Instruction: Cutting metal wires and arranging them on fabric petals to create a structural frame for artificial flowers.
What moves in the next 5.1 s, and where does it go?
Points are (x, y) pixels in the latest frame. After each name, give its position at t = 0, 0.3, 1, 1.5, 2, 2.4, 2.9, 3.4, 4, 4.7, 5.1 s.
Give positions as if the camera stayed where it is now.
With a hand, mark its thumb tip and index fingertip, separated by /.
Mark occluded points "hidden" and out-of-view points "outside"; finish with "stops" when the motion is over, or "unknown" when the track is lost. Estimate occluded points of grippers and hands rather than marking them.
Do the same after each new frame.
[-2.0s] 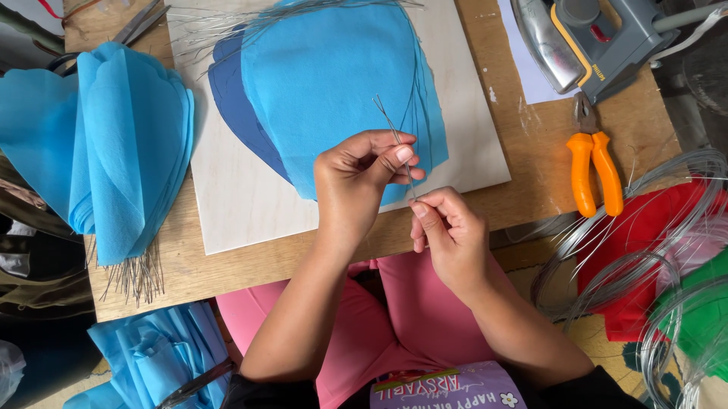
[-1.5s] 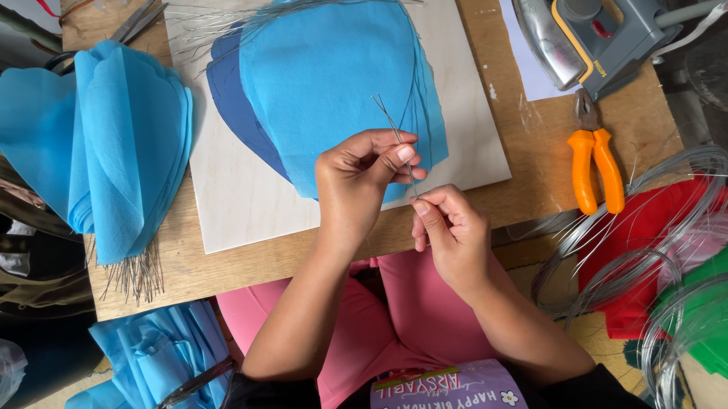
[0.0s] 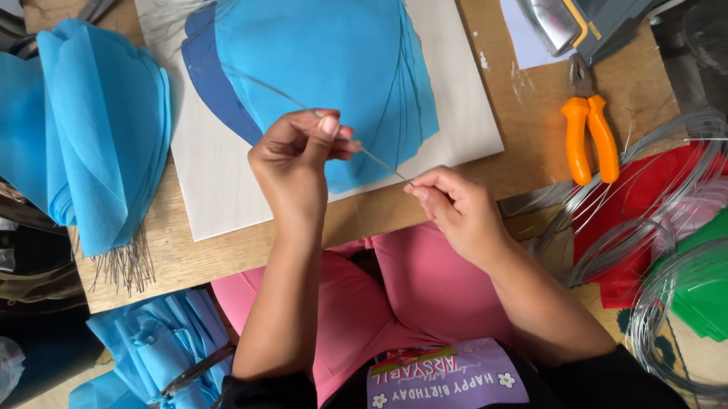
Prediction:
orange-handled pliers: (587, 119) (587, 119) (587, 119) (587, 119) (587, 119) (587, 119) (588, 141) (470, 269) (453, 263) (453, 248) (456, 246)
thin metal wire piece: (298, 103) (295, 96) (220, 163) (251, 137) (247, 185) (255, 132) (248, 161) (256, 175) (259, 176) (272, 213) (323, 268)
thin metal wire piece: (301, 107) (295, 113) (241, 168) (241, 134) (249, 168) (271, 146) (253, 156) (261, 169) (264, 169) (282, 203) (325, 257)
left hand: (342, 121)/(343, 123) (401, 158)/(400, 169) (386, 173)/(384, 176) (421, 185)/(418, 187) (448, 196)/(443, 193) (422, 189)/(425, 196) (412, 187)/(413, 192) (424, 189)/(424, 190) (423, 189)/(423, 190) (434, 200)/(442, 205) (428, 217)/(444, 216)
right hand: (418, 188)/(410, 191) (425, 186)/(416, 190) (457, 192)/(449, 199) (455, 191)/(446, 200) (458, 190)/(454, 204) (545, 127)/(564, 128) (595, 182)/(609, 191) (458, 305)/(455, 299) (441, 286)/(438, 308) (440, 275)/(435, 289) (446, 280)/(457, 280)

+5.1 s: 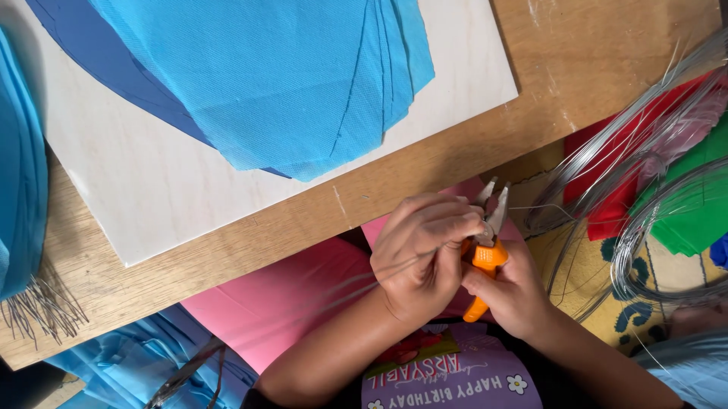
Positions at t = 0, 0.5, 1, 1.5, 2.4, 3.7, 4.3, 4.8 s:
orange-handled pliers: (486, 252) (488, 250) (493, 251) (493, 248) (502, 236) (518, 259) (587, 26) (590, 23)
thin metal wire piece: (313, 312) (336, 322) (365, 338) (368, 336) hidden (210, 80) stops
thin metal wire piece: (313, 295) (330, 315) (358, 331) (361, 327) hidden (285, 97) stops
long silver wire strand: hidden hidden hidden hidden hidden hidden (555, 258) (449, 191)
left hand: (457, 231)/(476, 225) (452, 230)/(472, 225) (464, 242)/(479, 230) (460, 232)/(479, 225) (488, 218)/(505, 223) (524, 220)/(538, 227) (367, 173)/(381, 172) (385, 159)/(398, 152)
right hand: (461, 272)/(474, 273) (459, 269)/(473, 283) (468, 269)/(485, 279) (463, 262)/(481, 272) (467, 244)/(469, 230) (488, 279)/(495, 255) (551, 36)/(586, 28) (464, 200)/(455, 175)

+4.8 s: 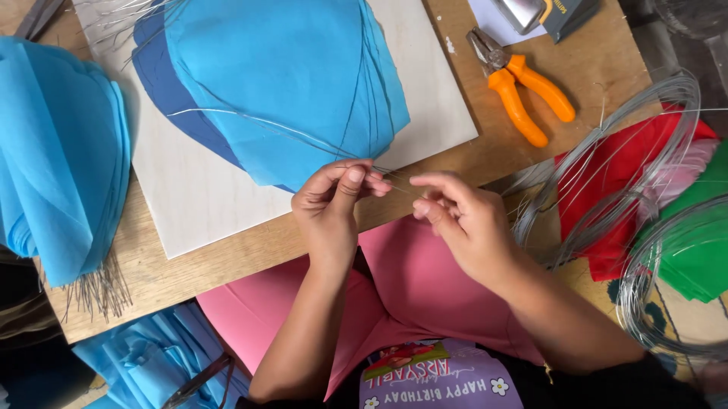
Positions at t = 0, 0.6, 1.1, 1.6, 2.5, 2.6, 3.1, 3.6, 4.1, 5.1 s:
long silver wire strand: (404, 191) (393, 189) (388, 195) (403, 192) (403, 199) (402, 200) (395, 191) (348, 152) (344, 170) (343, 140)
left hand: (358, 168)/(368, 164) (355, 167)/(367, 172) (362, 167)/(372, 177) (388, 179)/(391, 186) (400, 188)/(399, 188) (395, 188)/(395, 189) (393, 180)/(395, 180) (384, 174)/(386, 175) (394, 184)/(396, 186) (405, 184)/(404, 182)
right hand: (418, 200)/(410, 182) (410, 197)/(399, 195) (410, 203)/(397, 199) (418, 192)/(406, 193) (420, 201)/(407, 203) (419, 203)/(408, 206) (429, 212)/(417, 206) (438, 211)/(425, 202) (432, 197)/(423, 197) (435, 204)/(426, 204)

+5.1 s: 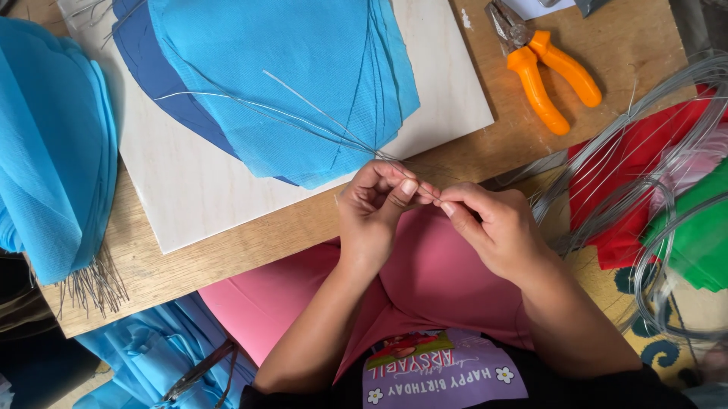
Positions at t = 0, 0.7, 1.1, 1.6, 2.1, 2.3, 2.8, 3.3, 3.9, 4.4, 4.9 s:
thin metal wire piece: (250, 107) (250, 107) (250, 107) (250, 107) (260, 106) (261, 106) (381, 88) (363, 92) (390, 138) (399, 153) (400, 156)
long silver wire strand: (347, 130) (328, 129) (329, 151) (362, 155) (496, 78) (499, 77) (499, 127) (416, 131) (403, 149) (404, 161) (408, 166)
left hand: (415, 179)/(414, 177) (419, 184)/(412, 179) (420, 185)/(414, 181) (455, 206)/(450, 202) (363, 157)/(370, 165) (367, 146)/(376, 154) (361, 163)/(363, 151) (382, 116)/(380, 121) (370, 124)/(374, 87) (352, 124)/(372, 97) (345, 125)/(368, 118)
right hand: (447, 200)/(436, 201) (455, 200)/(448, 198) (456, 194)/(451, 197) (478, 209)/(466, 207) (540, 175)/(539, 170) (541, 175)/(541, 170) (546, 188)/(551, 185) (458, 198)/(460, 203) (464, 207)/(465, 214) (463, 211)/(464, 216) (460, 212)/(457, 216)

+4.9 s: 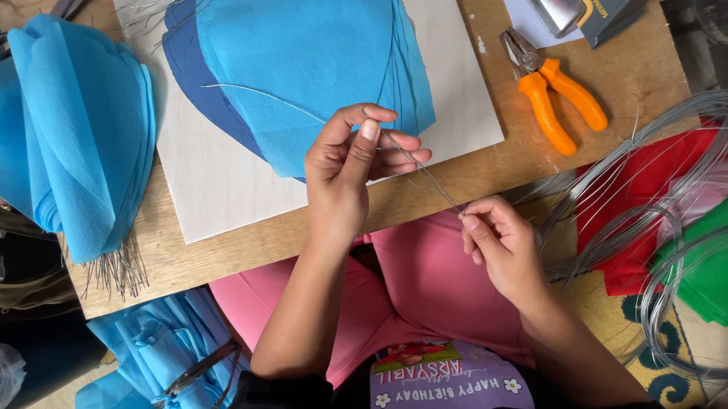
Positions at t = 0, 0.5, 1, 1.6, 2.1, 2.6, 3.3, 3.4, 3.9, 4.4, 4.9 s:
orange-handled pliers: (546, 86) (546, 86) (546, 86) (546, 86) (546, 86) (546, 86) (546, 86) (546, 86) (602, 176) (505, 273) (497, 261)
thin metal wire piece: (415, 162) (420, 163) (385, 161) (366, 143) (321, 139) (282, 158) (292, 211) (292, 208) (276, 229) (305, 211) (309, 222)
long silver wire strand: (423, 169) (427, 168) (394, 166) (372, 145) (334, 133) (292, 124) (291, 146) (290, 155) (296, 154) (305, 152) (309, 161)
left hand: (371, 125)/(391, 121) (392, 138)/(410, 136) (366, 126)/(385, 125) (416, 163)/(425, 165) (403, 162)/(413, 167) (439, 171)/(443, 178) (476, 194)/(469, 193) (470, 191)/(465, 190) (460, 188)/(458, 190) (467, 185)/(466, 185) (468, 187)/(468, 182)
right hand: (468, 219)/(466, 223) (455, 193)/(446, 181) (422, 172)/(419, 184) (456, 194)/(450, 207) (483, 194)/(477, 206) (490, 187)/(479, 194) (495, 185)/(493, 193) (513, 156)/(522, 154) (595, 199)/(590, 206) (511, 302)/(497, 301) (497, 285)/(491, 299)

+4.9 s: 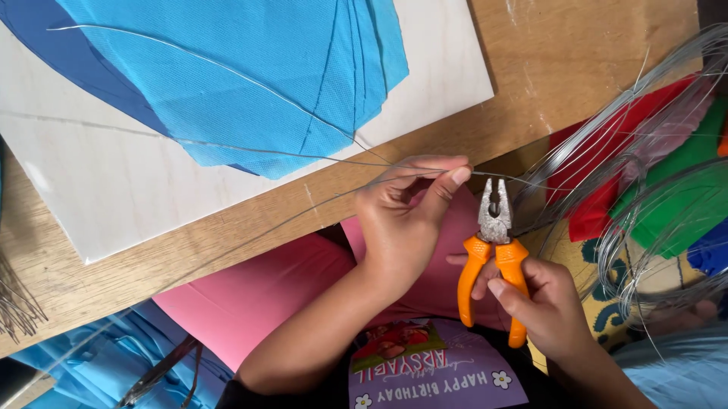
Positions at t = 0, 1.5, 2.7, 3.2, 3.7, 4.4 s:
orange-handled pliers: (494, 257) (492, 241) (502, 236) (501, 233) (500, 234) (503, 239)
thin metal wire piece: (250, 241) (304, 270) (341, 289) (348, 289) (358, 290) (364, 300)
long silver wire strand: (239, 148) (251, 189) (263, 252) (260, 260) (265, 277) (281, 290)
left hand: (461, 172)/(462, 166) (472, 189)/(479, 189) (473, 198)/(485, 200) (469, 196)/(481, 197) (467, 197)/(484, 198) (476, 206)/(491, 205)
right hand: (491, 281)/(484, 295) (482, 268)/(476, 274) (475, 260)/(477, 262) (481, 253)/(480, 254) (473, 242)/(480, 258) (463, 247)/(475, 253)

